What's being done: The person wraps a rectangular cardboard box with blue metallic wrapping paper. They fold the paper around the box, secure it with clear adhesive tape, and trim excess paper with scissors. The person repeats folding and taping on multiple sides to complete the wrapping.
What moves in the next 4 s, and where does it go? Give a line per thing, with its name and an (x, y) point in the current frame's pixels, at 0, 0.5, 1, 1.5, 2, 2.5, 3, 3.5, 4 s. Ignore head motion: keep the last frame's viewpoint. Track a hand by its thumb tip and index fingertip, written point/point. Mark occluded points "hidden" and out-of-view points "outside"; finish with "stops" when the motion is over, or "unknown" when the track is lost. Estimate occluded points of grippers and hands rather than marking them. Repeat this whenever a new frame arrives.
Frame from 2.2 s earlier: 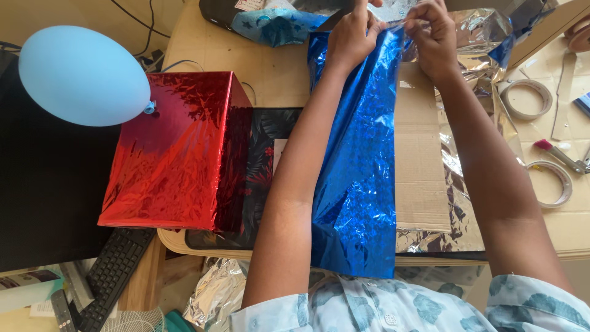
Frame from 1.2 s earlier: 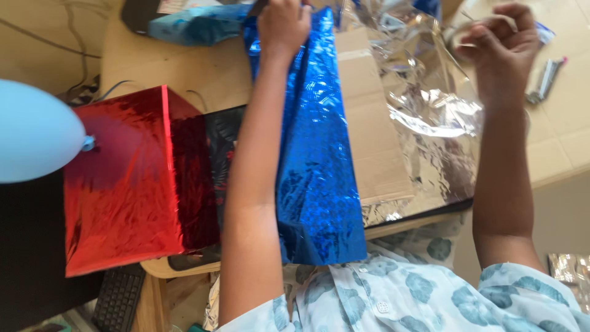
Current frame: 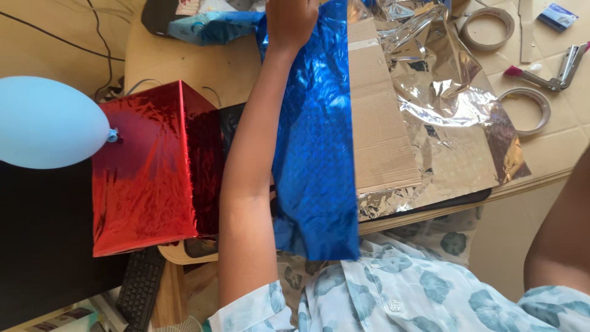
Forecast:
blue metallic wrapping paper: hidden (304, 141) (331, 143) (340, 149) (347, 152) (350, 153) (348, 151) (346, 152) (337, 149)

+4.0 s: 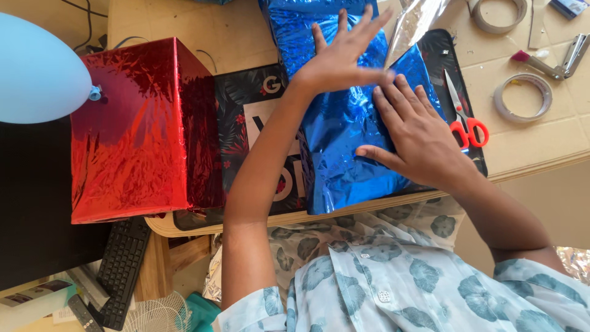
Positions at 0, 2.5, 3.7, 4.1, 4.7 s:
blue metallic wrapping paper: (350, 124) (356, 80) (357, 76) (358, 77) (354, 85)
left hand: (390, 83)/(389, 13) outside outside outside outside
right hand: (359, 151)/(380, 88) (352, 160)/(379, 101) (352, 162)/(378, 105) stops

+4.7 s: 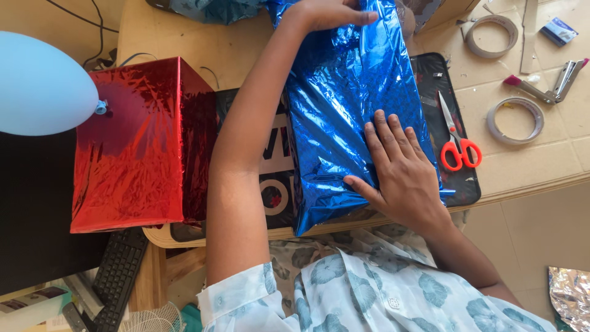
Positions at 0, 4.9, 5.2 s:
blue metallic wrapping paper: (352, 101) (358, 134) (382, 138)
brown cardboard box: (358, 101) (358, 134) (377, 139)
right hand: (346, 177)/(371, 122) (385, 210)/(375, 192) (429, 196)/(416, 171)

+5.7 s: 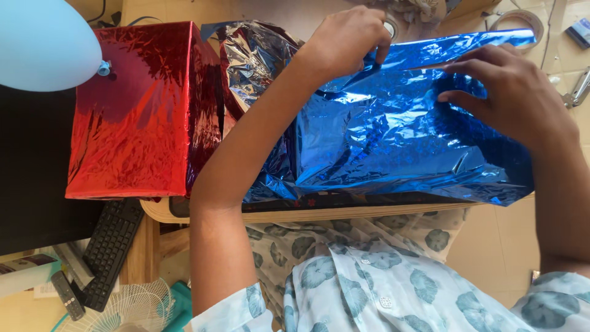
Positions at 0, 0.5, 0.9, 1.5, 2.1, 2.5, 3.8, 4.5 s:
blue metallic wrapping paper: (401, 124) (407, 123) (402, 119) (392, 113) (391, 114) (395, 117) (413, 108) (394, 85)
brown cardboard box: (401, 124) (402, 123) (397, 119) (388, 114) (387, 114) (390, 117) (409, 111) (394, 85)
left hand: (361, 61)/(378, 58) (376, 82)/(371, 51) (342, 67)/(344, 51) (282, 88)/(269, 71) (325, 58)/(302, 53) (287, 73)/(286, 61) (371, 51)/(350, 54) (364, 21)/(341, 27)
right hand: (444, 101)/(446, 75) (441, 70)/(442, 51) (430, 59)/(431, 43) (429, 61)/(420, 37) (427, 61)/(419, 39) (432, 64)/(423, 41) (385, 197)/(383, 169) (403, 113)/(408, 86)

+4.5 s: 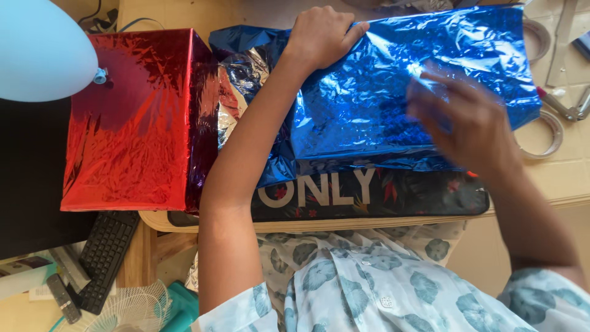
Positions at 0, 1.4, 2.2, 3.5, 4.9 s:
blue metallic wrapping paper: (396, 92) (400, 103) (400, 99) (398, 114) (375, 208)
brown cardboard box: (396, 92) (400, 103) (400, 99) (402, 110) (401, 122)
left hand: (368, 27)/(344, 33) (372, 55)/(357, 42) (355, 34)/(356, 5) (358, 45)/(362, 35) (381, 48)/(391, 47)
right hand: (405, 122)/(411, 96) (433, 52)/(437, 37) (429, 25)/(427, 15) (401, 47)/(395, 31) (430, 62)/(421, 51)

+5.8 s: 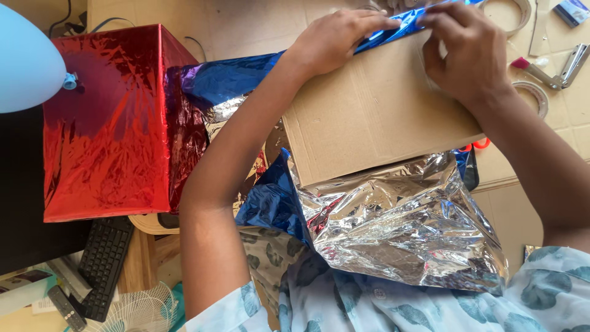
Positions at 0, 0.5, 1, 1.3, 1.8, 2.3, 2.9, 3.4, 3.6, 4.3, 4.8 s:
brown cardboard box: (383, 111) (387, 107) (382, 107) (396, 110) (392, 111) (388, 110) (376, 117) (372, 115) stops
roll of clear tape: (529, 100) (529, 100) (529, 100) (529, 100) (534, 112) outside (410, 19) (381, 45) (367, 51) (366, 57) (364, 61)
left hand: (367, 38)/(398, 18) (372, 49)/(409, 20) (373, 57)/(428, 24) (369, 58)/(426, 26) (366, 60)/(423, 28) (363, 58)/(418, 25) (368, 49)/(372, 4) (335, 4)/outside outside (342, 16)/(346, 17) (341, 20)/outside
right hand: (432, 36)/(421, 25) (442, 31)/(429, 18) (457, 34)/(444, 31) (516, 22)/(502, 12) (555, 107)/(562, 99) outside outside (368, 14)/(364, 8) (363, 17)/(362, 6) (359, 33)/(353, 17) (356, 33)/(345, 9)

